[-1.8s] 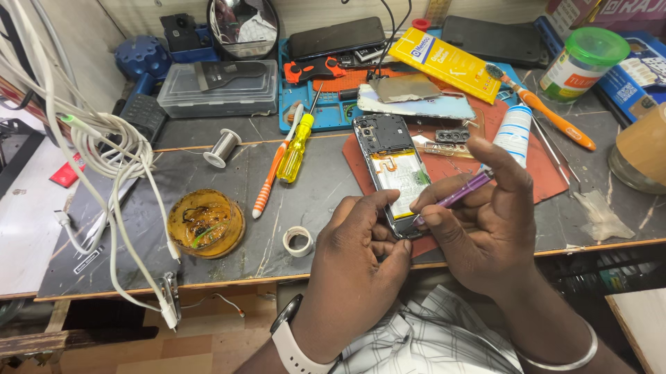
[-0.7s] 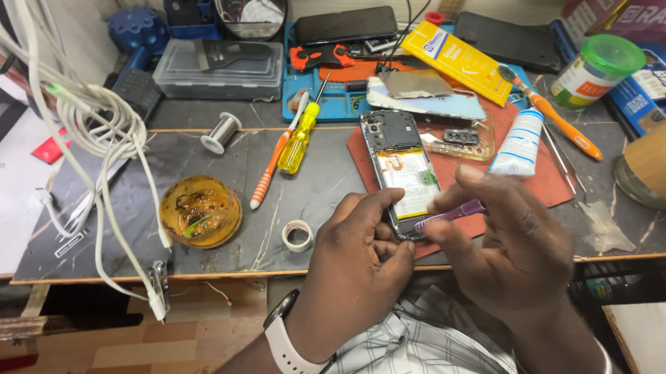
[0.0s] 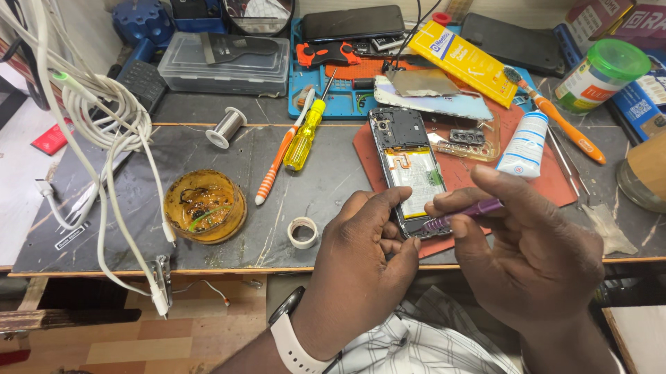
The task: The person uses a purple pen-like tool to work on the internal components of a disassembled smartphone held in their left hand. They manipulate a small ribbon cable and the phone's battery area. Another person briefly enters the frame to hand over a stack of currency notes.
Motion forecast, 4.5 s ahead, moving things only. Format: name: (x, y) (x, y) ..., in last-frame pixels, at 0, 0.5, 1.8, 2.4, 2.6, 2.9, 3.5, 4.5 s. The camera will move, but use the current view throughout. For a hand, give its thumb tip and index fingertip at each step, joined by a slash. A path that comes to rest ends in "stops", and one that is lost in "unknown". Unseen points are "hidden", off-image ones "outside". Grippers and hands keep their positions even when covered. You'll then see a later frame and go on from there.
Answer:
purple precision screwdriver: (465, 213) (458, 215) (462, 213) (478, 204) (497, 199) (488, 255) (463, 267) (462, 271)
left hand: (416, 241)/(409, 192) (414, 240)/(406, 191) (413, 241)/(408, 190) (415, 240)/(409, 191) (414, 240)/(408, 191) (413, 243)/(407, 193) (401, 233)/(408, 196) (397, 234)/(407, 193)
right hand: (454, 216)/(484, 168) (449, 225)/(465, 184) (443, 232)/(483, 166) (453, 222)/(507, 155) (476, 219)/(528, 150) (441, 247)/(439, 224) (420, 249)/(423, 232) (424, 248)/(428, 228)

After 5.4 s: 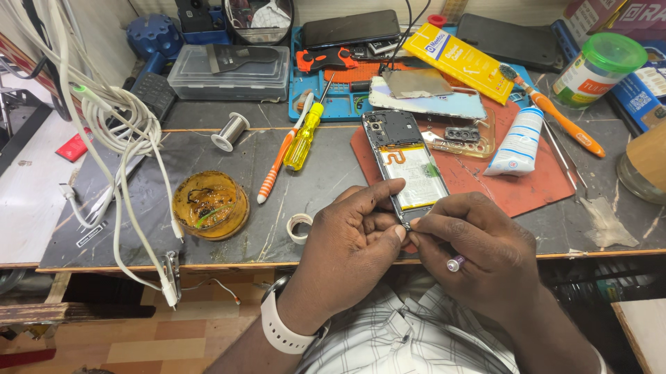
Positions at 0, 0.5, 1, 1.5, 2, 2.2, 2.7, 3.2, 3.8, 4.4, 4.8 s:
purple precision screwdriver: (457, 263) (460, 267) (451, 265) (454, 268) (449, 267) (454, 265) (455, 261) (463, 257) (460, 261) (471, 258) (476, 258)
right hand: (416, 236)/(420, 220) (416, 242)/(421, 223) (413, 241)/(420, 224) (418, 241)/(419, 227) (415, 242)/(417, 227) (415, 242)/(416, 225) (415, 242)/(419, 225) (420, 241)/(428, 224) (424, 240)/(427, 225) (429, 239)/(437, 217) (428, 242)/(441, 213)

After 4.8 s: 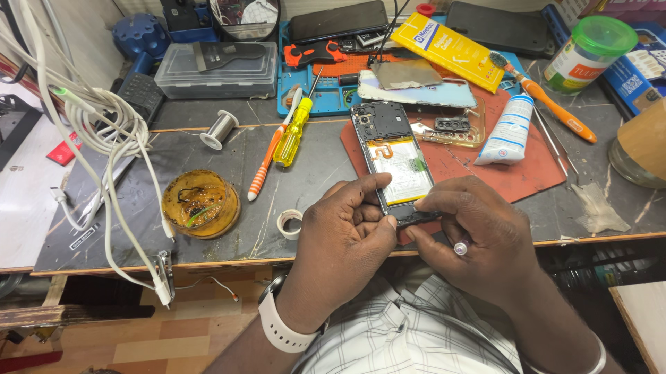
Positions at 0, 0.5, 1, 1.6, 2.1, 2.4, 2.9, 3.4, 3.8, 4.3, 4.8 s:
purple precision screwdriver: (461, 248) (442, 251) (470, 241) (471, 233) (463, 233) (459, 244) (445, 253) (431, 258) (430, 257) (429, 255) (435, 255)
right hand: (413, 234)/(425, 204) (407, 235)/(411, 219) (420, 228)/(424, 207) (425, 216)/(430, 198) (428, 214)/(429, 198) (440, 217)/(426, 204) (415, 228)/(410, 211) (408, 229)/(407, 218) (406, 231)/(404, 215) stops

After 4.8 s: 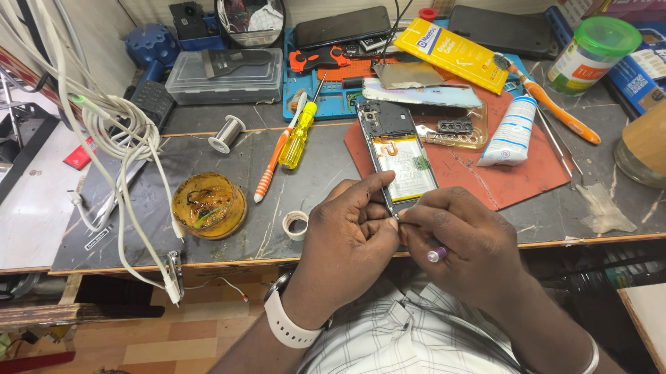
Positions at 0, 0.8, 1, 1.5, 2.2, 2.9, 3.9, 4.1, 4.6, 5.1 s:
disassembled smartphone: (396, 159) (397, 161) (398, 160) (443, 151) (478, 161) (470, 166) (467, 180) (467, 180) (455, 193) (456, 186)
purple precision screwdriver: (437, 253) (484, 249) (491, 240) (551, 219) (595, 205) (578, 220) (558, 209) (556, 220) (546, 228) (543, 229)
left hand: (389, 224)/(392, 179) (400, 221)/(402, 177) (401, 214)/(396, 171) (434, 182)/(422, 145) (457, 186)/(451, 142) (443, 169)/(449, 161) (462, 200)/(466, 167) (461, 194)/(465, 170) (443, 217)/(455, 181) (434, 190)/(439, 175)
right hand: (406, 229)/(407, 212) (422, 232)/(431, 203) (427, 220)/(440, 193) (472, 175)/(494, 146) (499, 174)/(519, 136) (487, 182)/(506, 143) (497, 186)/(501, 157) (498, 190)/(499, 160) (490, 203)/(487, 174) (484, 199)/(486, 170)

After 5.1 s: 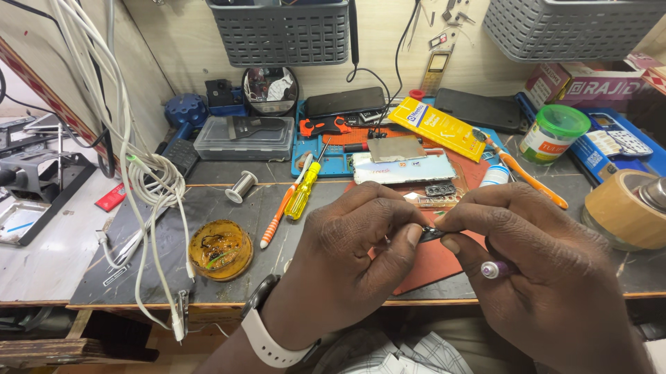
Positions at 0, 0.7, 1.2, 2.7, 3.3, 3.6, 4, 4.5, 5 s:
disassembled smartphone: (430, 233) (431, 234) (431, 232) (419, 230) (415, 232) stops
left hand: (412, 234)/(417, 224) (414, 231)/(419, 221) (414, 237)/(424, 222) (400, 232)/(386, 154) (399, 231)/(397, 149) (395, 232)/(381, 151) (394, 238)/(382, 158) (399, 238)/(374, 147) (387, 244)/(365, 146)
right hand: (454, 245)/(452, 222) (456, 245)/(457, 223) (453, 238)/(456, 215) (445, 237)/(450, 216) (443, 241)/(446, 218) stops

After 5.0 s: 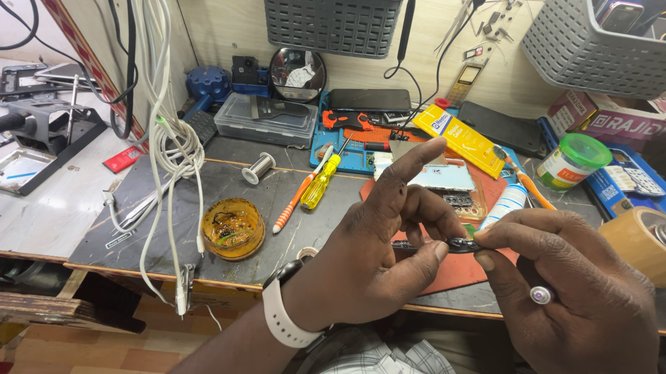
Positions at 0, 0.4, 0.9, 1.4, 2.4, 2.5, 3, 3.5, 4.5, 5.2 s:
disassembled smartphone: (458, 245) (458, 243) (456, 243) (457, 244) (457, 243) (457, 243) (458, 241) (462, 243) (466, 253) (463, 267)
purple precision screwdriver: (541, 295) (538, 292) (539, 292) (537, 294) (533, 293) (535, 293) (535, 291) (533, 295) hidden (596, 258)
left hand: (433, 250)/(426, 146) (439, 240)/(444, 143) (434, 239)/(421, 147) (443, 242)/(436, 145) (444, 235)/(443, 157) (445, 232)/(444, 157) (440, 236)/(421, 155) (449, 237)/(408, 162) (448, 263)/(436, 221) (433, 268)/(423, 236)
right hand: (482, 254)/(491, 233) (481, 255)/(488, 232) (481, 253)/(490, 233) (480, 253)/(489, 232) (477, 256)/(486, 233) (477, 255)/(487, 235) (477, 253)/(488, 231) (477, 254)/(489, 232) (493, 273)/(504, 232) (580, 230)/(577, 218)

